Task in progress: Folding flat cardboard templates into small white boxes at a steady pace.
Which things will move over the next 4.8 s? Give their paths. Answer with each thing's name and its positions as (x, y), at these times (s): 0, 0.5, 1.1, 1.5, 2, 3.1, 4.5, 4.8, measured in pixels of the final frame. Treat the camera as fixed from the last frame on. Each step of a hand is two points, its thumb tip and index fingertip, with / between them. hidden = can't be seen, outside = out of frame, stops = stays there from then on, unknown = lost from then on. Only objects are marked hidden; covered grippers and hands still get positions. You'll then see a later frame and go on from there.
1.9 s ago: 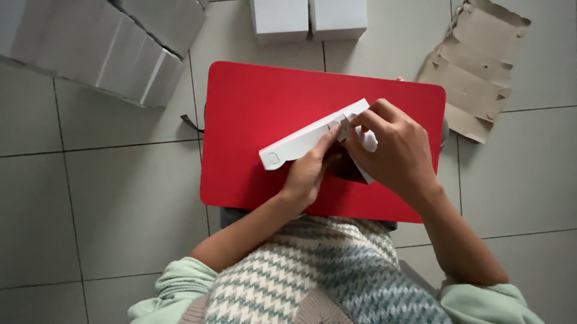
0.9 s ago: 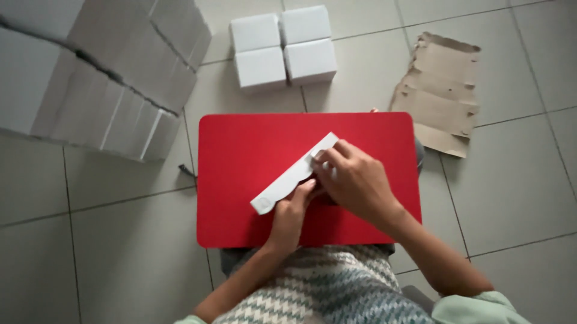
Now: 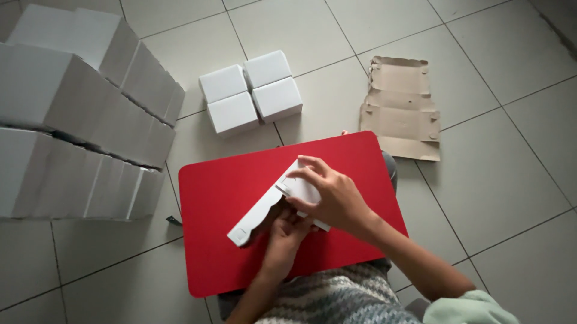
left hand: (310, 216)/(306, 197) (295, 211)/(294, 201) (300, 204)/(297, 190) (299, 206)/(293, 195) (304, 207)/(299, 194) (291, 219)/(289, 191) (282, 212)/(277, 180) (291, 212)/(272, 175)
right hand: (288, 201)/(290, 178) (295, 212)/(296, 193) (309, 201)/(315, 200) (310, 206)/(313, 204) (306, 206)/(315, 208) (314, 209)/(323, 176) (308, 238)/(291, 216) (301, 248)/(309, 203)

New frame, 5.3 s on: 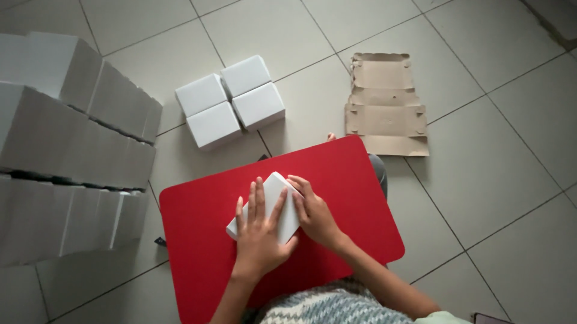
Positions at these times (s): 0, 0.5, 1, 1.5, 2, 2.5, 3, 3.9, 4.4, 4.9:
white folded cardboard box: (269, 212) (265, 228) (260, 219) (199, 205) (6, 43) outside outside stops
left hand: (296, 235)/(286, 187) (278, 258)/(236, 220) (251, 246)/(229, 226) (194, 253)/(160, 223) outside outside outside (320, 116)/(321, 110) (360, 147)/(359, 139) (394, 153)/(389, 154)
right hand: (293, 195)/(288, 181) (297, 216)/(292, 198) (295, 213)/(289, 195) (243, 182)/(237, 163) outside/(70, 4) outside outside/(42, 5) (383, 165)/(376, 146) (386, 157)/(383, 155) (393, 148)/(391, 146)

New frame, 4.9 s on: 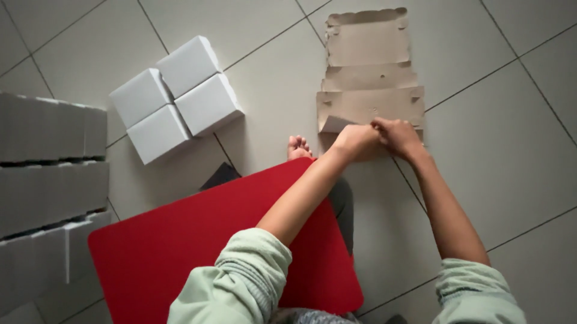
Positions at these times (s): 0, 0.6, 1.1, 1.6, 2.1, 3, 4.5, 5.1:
brown and white cardboard box template: (370, 88) (503, 45) (233, 226) (192, 256) (196, 264) (222, 282) (227, 269) (227, 273)
left hand: (377, 144)/(371, 145) (355, 149)/(356, 145) (180, 185)/(189, 180) (184, 304)/(167, 288) (187, 320)/(195, 309) (190, 308)/(144, 298) (192, 269)/(170, 249) (200, 269)/(155, 264)
right hand: (379, 134)/(377, 131) (521, 100)/(518, 99) (250, 312)/(236, 320) (212, 298)/(194, 281) (256, 291)/(244, 269) (269, 289)/(266, 272) (227, 261)/(223, 234) (217, 270)/(209, 243)

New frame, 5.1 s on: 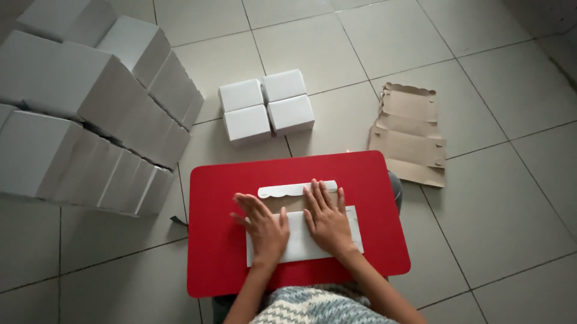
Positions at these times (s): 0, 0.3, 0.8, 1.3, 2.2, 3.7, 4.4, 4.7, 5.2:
brown and white cardboard box template: (301, 223) (298, 225) (302, 224) (299, 227) (295, 199) (261, 205) (263, 199) (265, 201) (297, 223)
left hand: (285, 212)/(255, 195) (285, 211)/(273, 189) (283, 214)/(268, 194) (295, 212)/(282, 192) (289, 185)/(284, 180) (292, 232)/(290, 222) (303, 238)/(302, 225) (282, 234)/(288, 234) (222, 246)/(232, 208)
right hand: (303, 211)/(303, 189) (305, 212)/(303, 190) (324, 206)/(328, 185) (310, 210)/(311, 189) (341, 194)/(340, 185) (301, 226)/(301, 228) (300, 228)/(307, 225) (323, 214)/(334, 198) (341, 211)/(343, 215)

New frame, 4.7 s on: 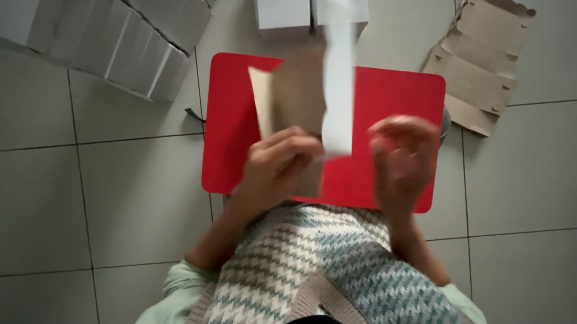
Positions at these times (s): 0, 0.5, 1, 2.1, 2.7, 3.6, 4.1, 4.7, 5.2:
brown and white cardboard box template: (307, 108) (332, 143) (316, 132) (312, 133) (318, 109) (319, 109) (289, 134) (276, 113) (284, 115)
left hand: (319, 151)/(326, 153) (250, 151)/(266, 108) (332, 176)/(326, 165) (341, 193)/(342, 168) (290, 202)/(292, 170) (319, 160)/(328, 152) (308, 170)/(310, 152) (298, 159)/(297, 159) (316, 160)/(312, 157)
right hand: (375, 138)/(393, 122) (391, 139)/(393, 144) (346, 166)/(354, 164) (340, 171)/(339, 162) (309, 191)/(306, 179) (416, 104)/(415, 90) (308, 195)/(310, 167) (338, 171)/(355, 167) (325, 164)/(327, 168)

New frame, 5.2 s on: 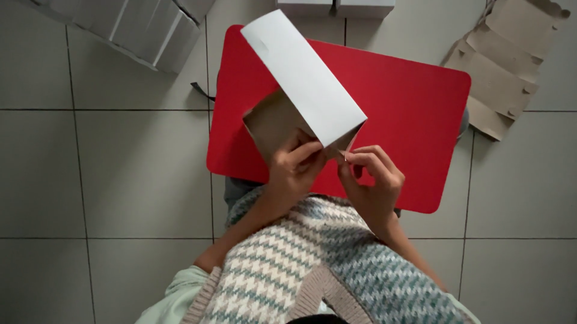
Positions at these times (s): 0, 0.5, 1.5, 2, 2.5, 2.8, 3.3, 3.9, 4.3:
brown and white cardboard box template: (302, 99) (297, 105) (273, 124) (284, 125) (295, 122) (300, 122) (295, 97) (328, 167) (340, 174)
left hand: (331, 151)/(328, 147) (337, 160)/(333, 147) (315, 163)/(313, 149) (328, 157)/(318, 139) (326, 151)/(315, 128) (318, 158)/(310, 129) (331, 163)/(324, 154) (334, 195)/(343, 155) (361, 253)/(367, 206)
right hand: (340, 156)/(343, 160) (338, 154)/(335, 152) (329, 166)/(345, 145) (341, 151)/(337, 147) (342, 145)/(338, 142) (335, 154)/(329, 146) (391, 152)/(375, 118) (413, 185)/(413, 113) (393, 180)/(398, 125)

